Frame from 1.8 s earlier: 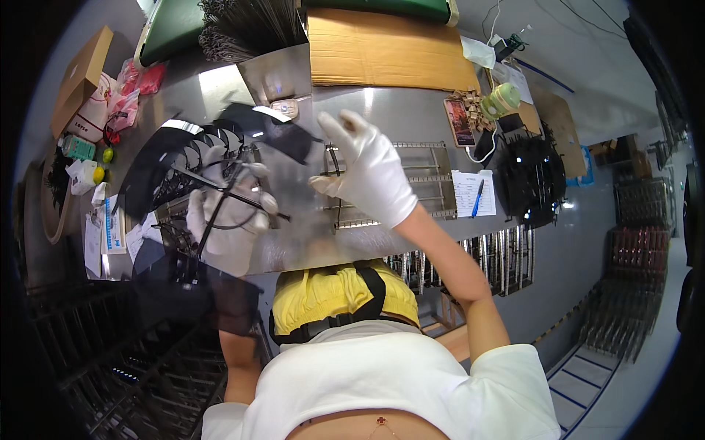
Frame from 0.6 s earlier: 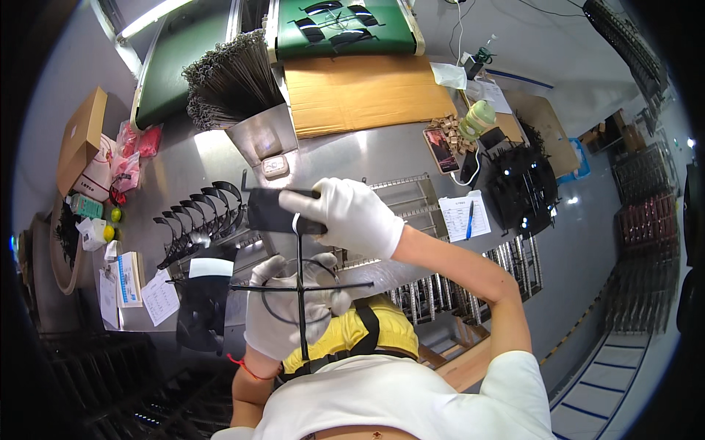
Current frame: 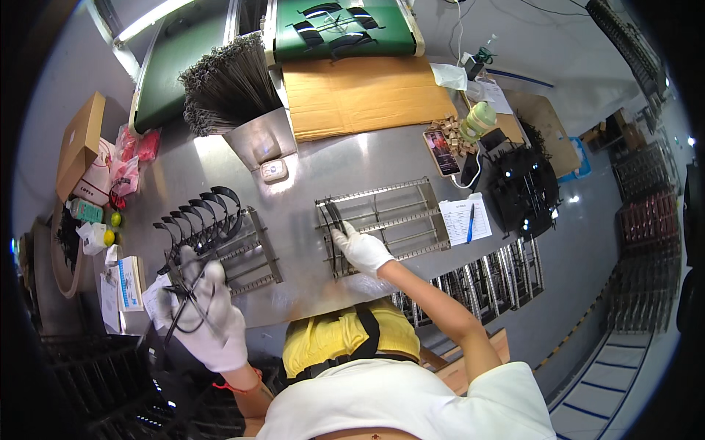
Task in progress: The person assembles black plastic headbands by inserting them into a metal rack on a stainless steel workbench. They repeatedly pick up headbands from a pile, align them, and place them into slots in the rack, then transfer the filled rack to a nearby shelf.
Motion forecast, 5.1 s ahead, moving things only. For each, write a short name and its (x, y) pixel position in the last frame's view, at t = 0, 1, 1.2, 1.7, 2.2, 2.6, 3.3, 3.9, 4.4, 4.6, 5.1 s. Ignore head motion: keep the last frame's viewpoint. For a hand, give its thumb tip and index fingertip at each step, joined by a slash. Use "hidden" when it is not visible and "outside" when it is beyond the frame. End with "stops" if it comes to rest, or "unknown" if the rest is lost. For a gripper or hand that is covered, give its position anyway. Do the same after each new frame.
black cross-shaped ring holder: (187, 295) (215, 261) (234, 252) (326, 235) hidden hidden hidden hidden hidden hidden hidden
black cross-shaped ring holder: (335, 30) (335, 30) (335, 30) (335, 30) (335, 30) (335, 30) (354, 55) (343, 190) (232, 232) (228, 246) (297, 242)
dark curved visor lens: (161, 357) (349, 225) (347, 224) hidden hidden hidden hidden hidden hidden hidden hidden
dark curved visor lens: (350, 42) (350, 42) (350, 42) (350, 42) (350, 42) (350, 42) (391, 81) (381, 188) (357, 214) (351, 220) hidden
dark curved visor lens: hidden hidden hidden hidden hidden hidden hidden (270, 144) (248, 162) (246, 178) (322, 189)
dark curved visor lens: hidden hidden hidden hidden hidden hidden hidden (275, 234) (147, 222) (150, 233) (217, 212)
dark curved visor lens: hidden hidden hidden hidden hidden hidden hidden (388, 282) (221, 330) (219, 339) (243, 291)
left hand: (166, 288)/(182, 250) (196, 265)/(190, 263) (213, 257)/(208, 252) (317, 243)/(307, 227) (348, 251)/(339, 223) (363, 249)/(352, 222) (359, 244)/(352, 218) (346, 200)/(315, 167) (212, 219)/(223, 184) (211, 233)/(223, 198) (287, 218)/(311, 215)
right hand: (338, 247)/(348, 228) (352, 250)/(357, 228) (348, 252)/(351, 233) (355, 244)/(343, 239) (520, 139)/(512, 141) (377, 75)/(371, 74) (389, 85)/(385, 76) (367, 208)/(368, 172) (361, 235)/(358, 211) (355, 239)/(356, 215) (338, 216)/(332, 185)

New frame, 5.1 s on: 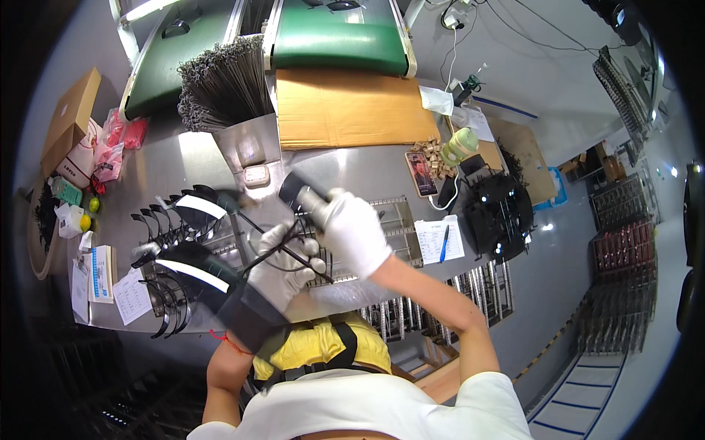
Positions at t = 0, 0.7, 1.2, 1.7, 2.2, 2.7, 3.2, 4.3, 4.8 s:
black cross-shaped ring holder: (280, 246) (237, 275) (291, 305) (135, 281) (194, 283) (172, 255) (200, 244) hidden hidden
dark curved visor lens: (202, 209) (239, 206) (299, 246) (345, 226) (340, 233) hidden hidden hidden hidden
dark curved visor lens: (220, 291) (145, 267) (206, 271) (115, 356) (281, 270) (356, 214) (343, 229) hidden hidden
left hand: (270, 223)/(294, 222) (236, 246)/(270, 272) (298, 288)/(316, 313) (127, 268)/(143, 247) (197, 275)/(166, 272) (171, 218)/(166, 221) (206, 234)/(180, 224) (359, 256)/(356, 227) (367, 238)/(369, 212)
right hand: (318, 226)/(316, 195) (322, 241)/(321, 202) (316, 259)/(352, 252) (350, 249)/(347, 236) (324, 251)/(344, 219) (355, 236)/(351, 203) (345, 247)/(347, 223) (511, 235)/(524, 241) (506, 246)/(522, 253)

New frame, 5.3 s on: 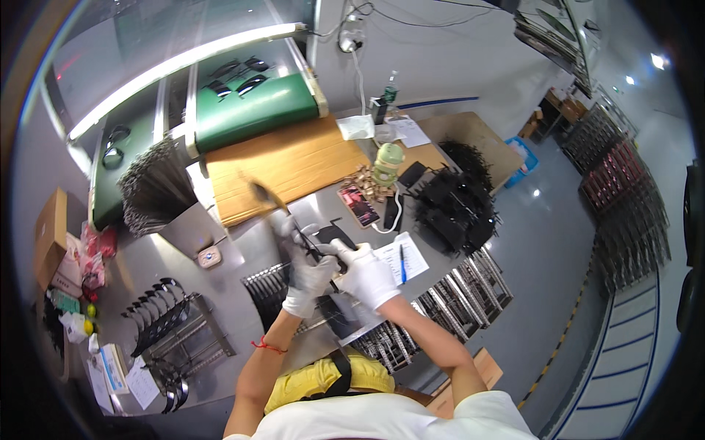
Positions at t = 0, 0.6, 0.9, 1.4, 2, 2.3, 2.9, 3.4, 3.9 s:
black cross-shaped ring holder: (314, 253) (182, 304) (209, 305) (155, 315) (197, 328) (257, 346) (182, 341) (150, 319) (221, 322)
dark curved visor lens: (336, 240) (300, 282) hidden hidden hidden hidden hidden hidden hidden
dark curved visor lens: (264, 195) (186, 255) (223, 258) (300, 261) (298, 280) hidden hidden hidden hidden
dark curved visor lens: (283, 240) (124, 303) (147, 280) (138, 284) (177, 290) (248, 280) (303, 275) hidden hidden
dark curved visor lens: (344, 317) (188, 375) (192, 369) (120, 365) (152, 373) (178, 335) (150, 382) (228, 358) (322, 266)
left hand: (327, 257)/(296, 219) (160, 314)/(165, 273) (185, 304)/(204, 276) (159, 323)/(180, 300) (171, 321)/(208, 301) (226, 313)/(284, 327) (169, 337)/(194, 311) (149, 310)/(139, 297) (253, 334)/(219, 297)
right hand: (342, 271)/(337, 241) (314, 304)/(317, 303) (274, 290)/(273, 246) (305, 273)/(302, 244) (293, 290)/(304, 281) (280, 308)/(253, 265) (311, 290)/(312, 278) (289, 286)/(307, 256) (319, 279)/(316, 250)

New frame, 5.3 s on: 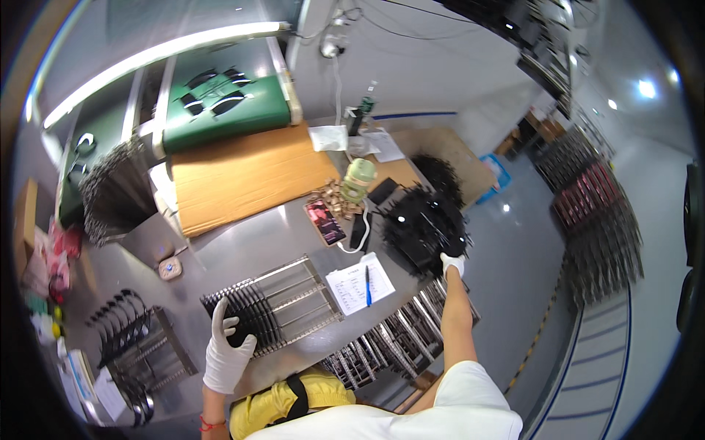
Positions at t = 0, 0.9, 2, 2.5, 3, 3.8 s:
black cross-shaped ring holder: (433, 233) (273, 281) (182, 325) (229, 335) (187, 352) (167, 379)
dark curved visor lens: hidden (300, 260) (273, 296) hidden hidden hidden
dark curved visor lens: hidden (225, 226) (176, 276) (240, 303) (280, 288) hidden
dark curved visor lens: hidden (214, 304) (116, 333) (167, 312) (167, 313) (292, 276)
dark curved visor lens: hidden (315, 355) (203, 400) (210, 359) (140, 402) (134, 407)
left hand: (250, 340)/(220, 301) (297, 291)/(250, 249) (169, 329)/(155, 293) (212, 310)/(230, 307) (153, 338)/(193, 318) (153, 363)/(175, 350)
right hand: (442, 254)/(460, 254) (308, 290)/(311, 255) (270, 311)/(277, 294) (266, 312)/(246, 297) (286, 306)/(288, 292) (293, 295)/(288, 265)

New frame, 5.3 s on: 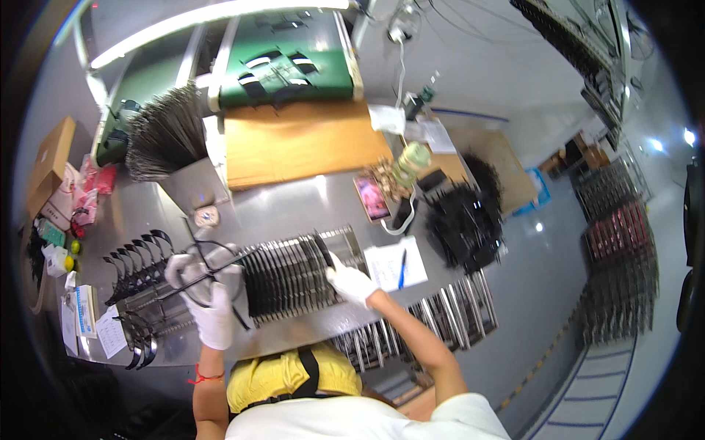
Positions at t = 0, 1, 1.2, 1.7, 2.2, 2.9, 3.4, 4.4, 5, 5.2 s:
black cross-shaped ring holder: (278, 76) (278, 76) (278, 76) (284, 66) (294, 195) (237, 232) (274, 251) (303, 294) (170, 240) (266, 236)
dark curved visor lens: hidden (295, 95) (295, 95) (294, 92) (323, 197) (332, 256) hidden hidden hidden hidden
dark curved visor lens: hidden hidden hidden hidden (248, 134) (247, 193) (300, 230) hidden hidden hidden
dark curved visor lens: hidden hidden hidden hidden (193, 216) (151, 220) (222, 230) (305, 247) (340, 257) hidden
dark curved visor lens: hidden hidden hidden hidden (294, 298) (207, 322) (214, 273) (212, 298) (242, 293) (309, 238)
left hand: (221, 284)/(191, 256) (283, 274)/(257, 241) (255, 284)/(229, 252) (239, 272)/(226, 250) (302, 215)/(266, 171) (203, 233)/(224, 199) (254, 230)/(286, 233) (267, 273)/(319, 278) (164, 255)/(156, 253) (242, 252)/(244, 269)
right hand: (329, 272)/(334, 254) (381, 95)/(374, 95) (298, 117)/(295, 115) (285, 92)/(288, 85) (315, 229)/(313, 200) (331, 284)/(334, 279) (323, 255)/(310, 236) (333, 255)/(330, 240) (336, 265)/(345, 244) (312, 264)/(320, 219)

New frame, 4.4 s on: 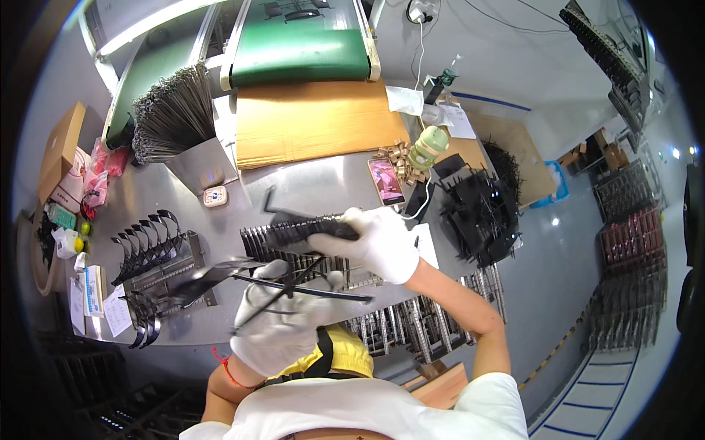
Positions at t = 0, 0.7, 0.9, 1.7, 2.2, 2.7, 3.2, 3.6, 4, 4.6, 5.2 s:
black cross-shaped ring holder: (289, 288) (162, 223) (251, 220) (220, 230) (284, 231) hidden hidden hidden hidden hidden hidden
dark curved visor lens: (308, 231) (349, 241) hidden hidden hidden hidden hidden hidden hidden hidden hidden
dark curved visor lens: (204, 284) (240, 277) (313, 222) (355, 229) (349, 236) hidden hidden hidden hidden hidden hidden
small black ring holder: hidden hidden hidden hidden hidden hidden hidden hidden (124, 148) (87, 226) (100, 294)
narrow curved black lens: hidden hidden hidden hidden hidden hidden hidden hidden hidden (97, 187) (182, 301)
narrow curved black lens: hidden hidden hidden hidden hidden hidden hidden hidden hidden (73, 213) (94, 269)
left hand: (262, 259)/(315, 267) (161, 238)/(153, 236) (240, 235)/(241, 254) (209, 230)/(204, 218) (253, 214)/(259, 194) (338, 240)/(336, 232) (269, 279)/(273, 273) (216, 285)/(221, 277) (112, 316)/(115, 307) (90, 256)/(88, 246) (101, 299)/(107, 297)
right hand: (338, 240)/(335, 225) (343, 250)/(354, 228) (314, 249)/(327, 202) (357, 243)/(360, 224) (346, 239)/(355, 226) (469, 173)/(457, 171) (369, 156)/(382, 152) (214, 119)/(203, 105) (115, 141)/(121, 125) (101, 201)/(104, 208) (185, 315)/(188, 311)

